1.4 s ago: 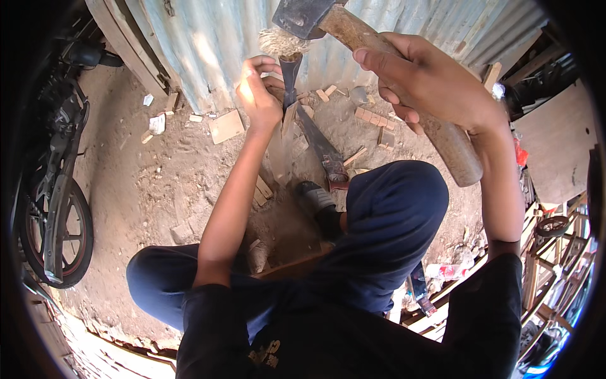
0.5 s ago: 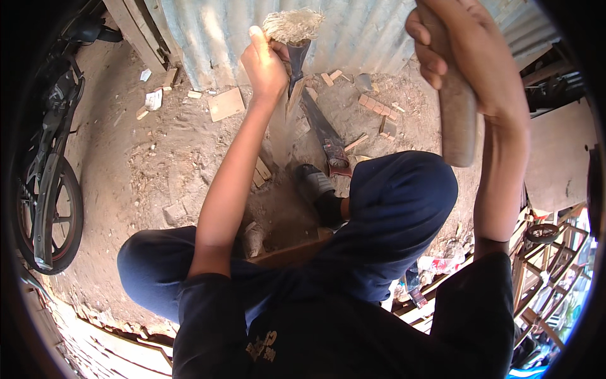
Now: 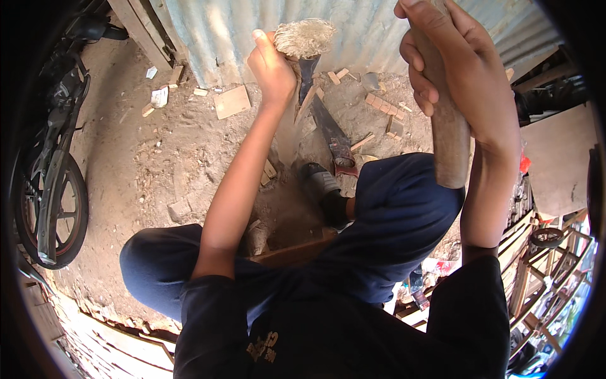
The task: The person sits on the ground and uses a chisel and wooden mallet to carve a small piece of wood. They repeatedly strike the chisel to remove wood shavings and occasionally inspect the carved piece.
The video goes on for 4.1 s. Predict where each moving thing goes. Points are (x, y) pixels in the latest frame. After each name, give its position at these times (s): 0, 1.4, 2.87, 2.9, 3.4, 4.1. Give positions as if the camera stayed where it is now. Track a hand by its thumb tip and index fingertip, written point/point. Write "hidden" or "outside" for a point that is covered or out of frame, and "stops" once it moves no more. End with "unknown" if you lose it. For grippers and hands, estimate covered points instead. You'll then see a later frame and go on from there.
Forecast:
hammer with wooden handle: (439, 66) (454, 91) hidden hidden hidden hidden
chisel with frayed wooden handle: (306, 64) (284, 74) (261, 71) (261, 72) (254, 73) (238, 77)
notched wooden beam: (292, 128) (277, 123) (267, 120) (267, 121) (266, 121) (252, 118)
short split-off wood chunk: hidden (288, 98) (288, 98) (288, 98) (271, 94) (282, 101)
left hand: (251, 33)/(293, 43) (250, 29)/(273, 42) (261, 66)/(250, 59) (261, 67)/(250, 59) (251, 59)/(244, 59) (230, 60)/(222, 59)
right hand: (399, 15)/(392, 31) (451, 77)/(439, 80) (270, 71)/(270, 52) (273, 69)/(274, 52) (252, 79)/(258, 66) (279, 84)/(283, 76)

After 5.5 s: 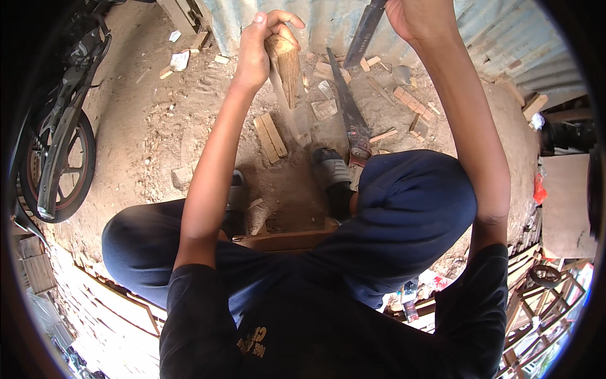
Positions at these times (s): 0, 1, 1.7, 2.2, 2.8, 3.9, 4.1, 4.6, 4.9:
chisel with frayed wooden handle: (375, 11) (332, 15) (340, 18) (334, 19) (332, 26) (338, 35) (330, 28) (342, 37) (342, 34)
notched wooden beam: (290, 90) (306, 94) (307, 94) (308, 96) (309, 93) (317, 98) stops
left hand: (257, 13)/(302, 28) (276, 7)/(331, 26) (269, 9)/(325, 35) (272, 9)/(336, 22) outside (336, 13)/(347, 24) (335, 12)/(338, 24) (339, 16)/(344, 34) (335, 13)/(347, 33)

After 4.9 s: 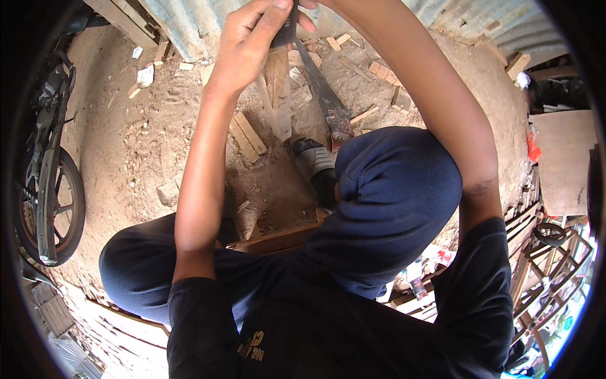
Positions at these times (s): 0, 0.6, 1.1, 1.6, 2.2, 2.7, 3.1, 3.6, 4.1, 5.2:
chisel with frayed wooden handle: (289, 19) (284, 22) (281, 24) (281, 25) (274, 3) outside outside outside outside outside
notched wooden beam: (276, 93) (277, 94) (276, 93) (275, 93) (274, 94) (268, 83) (259, 75) (251, 91) (256, 97) (257, 94)
left hand: outside/(299, 17) outside/(295, 17) outside/(293, 22) outside/(297, 16) outside/(291, 19) outside/(265, 9) outside/(257, 9) (229, 2)/(247, 18) (256, 4)/(271, 26) outside/(277, 20)

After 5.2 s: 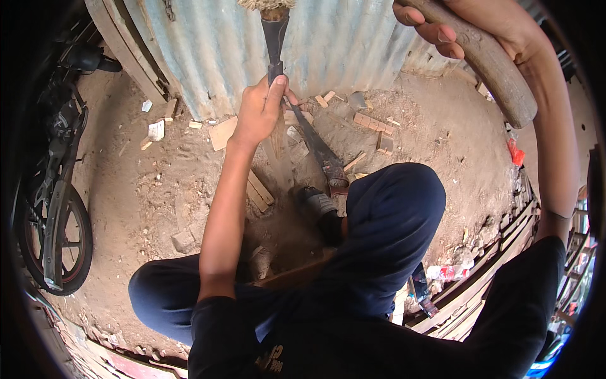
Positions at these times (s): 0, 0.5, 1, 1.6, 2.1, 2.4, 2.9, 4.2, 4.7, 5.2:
hammer with wooden handle: (462, 38) (486, 75) (493, 80) (473, 81) (465, 69) (469, 82) (453, 78) (441, 74) (442, 79) (423, 93)
chisel with frayed wooden handle: (275, 45) (266, 45) (269, 44) (276, 46) (269, 50) (278, 52) (273, 51) (274, 53) (276, 61) (273, 61)
left hand: (281, 73)/(286, 90) (278, 71)/(286, 86) (281, 70)/(288, 85) (284, 74)/(289, 90) (277, 75)/(285, 94) (283, 77)/(289, 94) (272, 70)/(285, 96) (268, 71)/(281, 101) (259, 74)/(286, 95) (245, 82)/(279, 100)
right hand: outside/(391, 6) outside/(395, 14) (379, 6)/(403, 25) outside/(390, 8) outside/(394, 17) outside/(398, 33) (365, 3)/(397, 39) (371, 10)/(395, 44) outside/(402, 34) unknown

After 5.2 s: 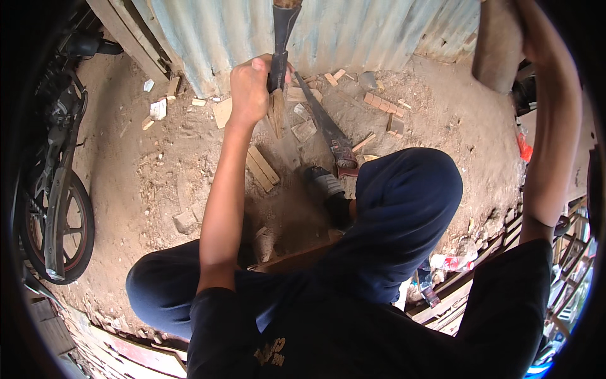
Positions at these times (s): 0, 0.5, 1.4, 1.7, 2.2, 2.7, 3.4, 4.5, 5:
hammer with wooden handle: (448, 76) (431, 86) hidden hidden hidden hidden hidden hidden hidden
chisel with frayed wooden handle: (282, 33) (267, 32) (331, 31) (328, 28) (306, 22) (301, 16) (327, 36) (359, 40) (409, 65)
notched wooden beam: (280, 128) (270, 127) (318, 106) (314, 106) (293, 110) (291, 120) (290, 121) (288, 121) (269, 112)
long split-off wood strip: hidden hidden hidden hidden (299, 93) (299, 93) (299, 93) (304, 92) (317, 138)
left hand: (251, 53)/(288, 74) (242, 49)/(280, 64) (334, 40)/(332, 57) (318, 28)/(330, 52) (251, 48)/(284, 51) (258, 49)/(285, 57) (258, 37)/(295, 70) (277, 29)/(304, 62) (236, 33)/(260, 52)

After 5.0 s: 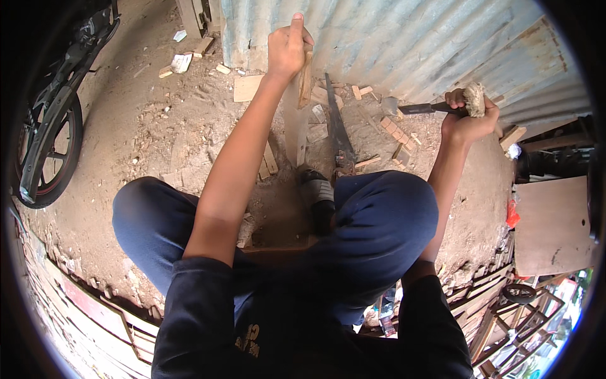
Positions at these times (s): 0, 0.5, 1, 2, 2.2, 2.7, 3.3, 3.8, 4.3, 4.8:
chisel with frayed wooden handle: (445, 107) (419, 133) (401, 146) (374, 164) (374, 164) (374, 164) (374, 164) (374, 164) (368, 171) (420, 167)
notched wooden beam: (297, 102) (292, 105) (296, 102) (305, 108) (313, 109) (324, 108) (322, 109) (289, 99) (304, 108) (306, 116)
long split-off wood strip: (333, 144) (327, 167) (327, 167) (386, 140) (379, 142) stops
small pale wood chip: hidden hidden hidden hidden hidden (336, 77) (333, 70) (317, 104) stops
left hand: (298, 15)/(310, 42) (304, 40)/(296, 51) (302, 49)/(303, 50) (310, 64)/(311, 47) (317, 62)/(319, 49) (329, 42)/(335, 49) (323, 36)/(331, 51) (261, 25)/(273, 38) (296, 51)/(297, 57) (301, 57)/(303, 68)
right hand: (483, 94)/(465, 85) (444, 111)/(434, 110) (354, 161)/(358, 145) (381, 176)/(391, 174) (367, 181)/(373, 179) (344, 99)/(344, 71) (331, 77)/(334, 67) (361, 117)/(363, 106) (356, 179)/(369, 181) (420, 159)/(430, 153)

